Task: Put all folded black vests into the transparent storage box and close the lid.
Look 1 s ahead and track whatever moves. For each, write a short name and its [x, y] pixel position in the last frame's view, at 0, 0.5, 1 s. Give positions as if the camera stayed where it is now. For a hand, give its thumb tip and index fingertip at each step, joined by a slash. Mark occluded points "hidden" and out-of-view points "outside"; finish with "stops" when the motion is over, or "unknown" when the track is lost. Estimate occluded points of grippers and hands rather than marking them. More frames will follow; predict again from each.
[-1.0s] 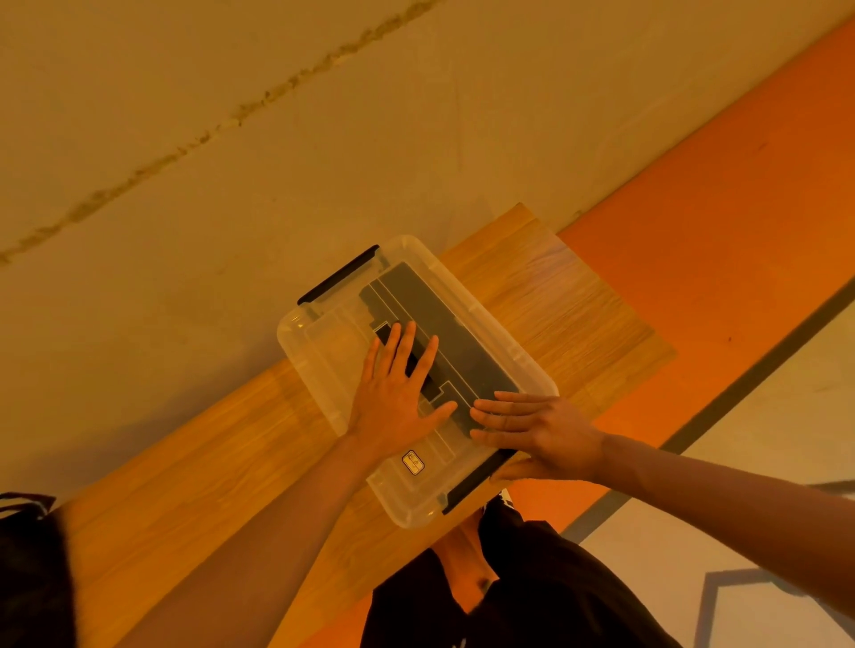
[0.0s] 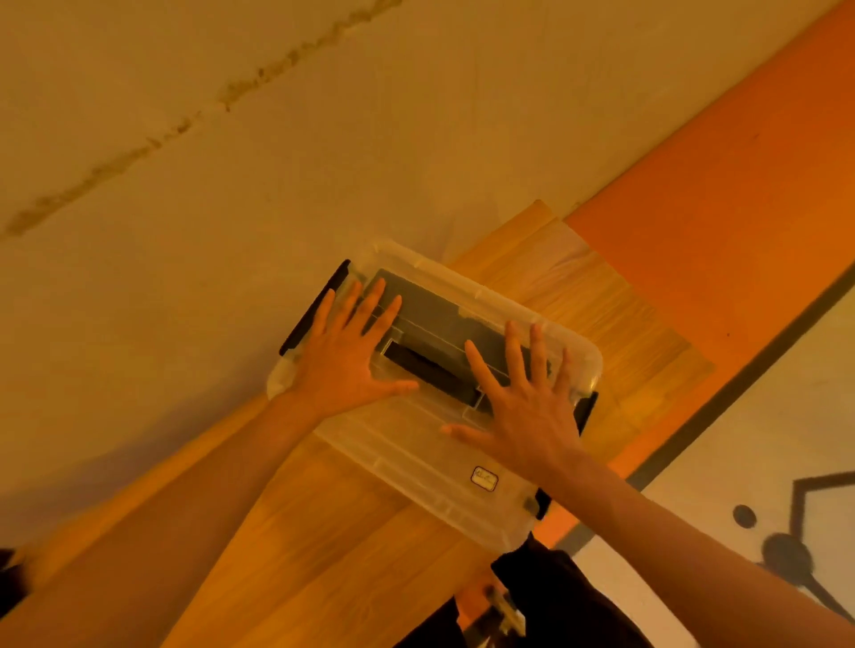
transparent lidded storage box with black latches: [434, 387] [391, 371] [382, 376]
left hand: [417, 380]/[395, 295] [379, 404]/[307, 372] [376, 404]/[315, 361]
right hand: [445, 423]/[474, 341] [421, 382]/[376, 314] [369, 382]/[361, 318]

